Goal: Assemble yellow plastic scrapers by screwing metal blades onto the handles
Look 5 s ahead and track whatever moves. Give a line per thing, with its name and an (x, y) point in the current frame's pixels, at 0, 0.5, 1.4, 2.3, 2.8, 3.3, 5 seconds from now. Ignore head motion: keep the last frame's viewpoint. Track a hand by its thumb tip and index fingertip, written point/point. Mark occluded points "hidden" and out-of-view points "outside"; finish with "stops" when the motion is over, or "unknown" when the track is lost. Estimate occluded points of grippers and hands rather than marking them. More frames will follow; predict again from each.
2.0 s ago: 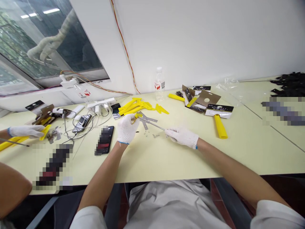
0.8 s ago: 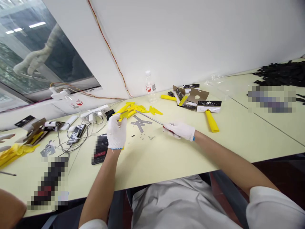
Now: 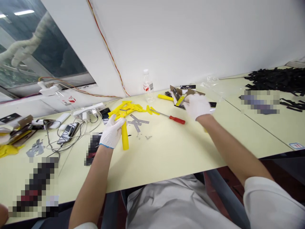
yellow scraper with blade: (124, 130) (124, 129) (126, 115) (163, 103) (201, 113) (222, 118) (225, 121)
brown cardboard packaging card: (193, 93) (177, 102) (149, 119) (167, 91) (199, 104) (216, 111) (215, 112)
left hand: (124, 119)/(119, 114) (122, 116)/(120, 117) (116, 116)/(111, 121) (144, 89)/(142, 85) (125, 115)/(123, 113) (126, 117)/(125, 115) (132, 128)/(134, 122)

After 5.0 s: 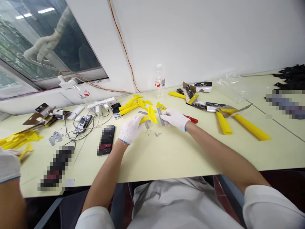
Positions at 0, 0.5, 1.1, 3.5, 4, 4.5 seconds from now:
yellow scraper handle: (144, 119) (151, 125) (151, 126) hidden (146, 124) (147, 124)
yellow plastic clamp plate: hidden hidden hidden (160, 98) (158, 113) (153, 118)
left hand: (142, 123)/(144, 118) (147, 129)/(152, 122) (150, 131)/(150, 124) unknown

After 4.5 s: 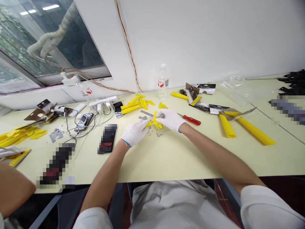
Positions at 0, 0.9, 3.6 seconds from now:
yellow plastic clamp plate: (155, 118) (156, 117) (156, 125)
right hand: (156, 122)/(156, 119) (155, 119)/(158, 118) (154, 118)/(158, 126)

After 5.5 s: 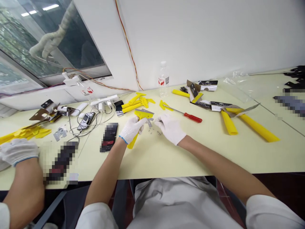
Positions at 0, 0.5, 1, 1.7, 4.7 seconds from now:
red-handled screwdriver: (185, 114) (185, 114) (185, 114) (185, 114) (174, 123)
yellow scraper handle: (137, 128) (145, 134) (145, 135) (145, 135) (138, 115)
metal scraper blade: (145, 111) (153, 117) (153, 118) (154, 118) (143, 105)
yellow plastic clamp plate: (144, 115) (152, 121) (152, 122) (152, 121) (141, 108)
left hand: (148, 120)/(145, 123) (157, 126)/(151, 134) (157, 127)/(152, 135) (158, 127)/(154, 133) (144, 112)/(143, 117)
right hand: (151, 125)/(153, 121) (155, 125)/(156, 119) (160, 121)/(160, 124) (159, 123)/(161, 122) (169, 125)/(174, 131)

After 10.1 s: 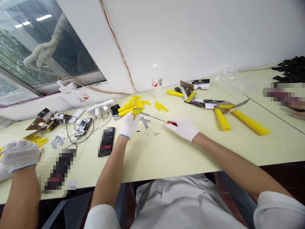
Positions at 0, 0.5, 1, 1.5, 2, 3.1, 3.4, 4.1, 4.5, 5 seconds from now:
left hand: (138, 114)/(135, 120) (139, 114)/(138, 119) (139, 115)/(137, 119) (138, 114)/(136, 119) (139, 115)/(138, 118) (139, 114)/(139, 116) stops
right hand: (166, 124)/(171, 128) (167, 123)/(170, 130) (166, 126)/(172, 126) (166, 123)/(168, 126) (164, 127)/(171, 129) (164, 125)/(169, 130) (167, 126)/(171, 126) (165, 123)/(166, 131) (164, 128)/(171, 127) (165, 125)/(166, 123)

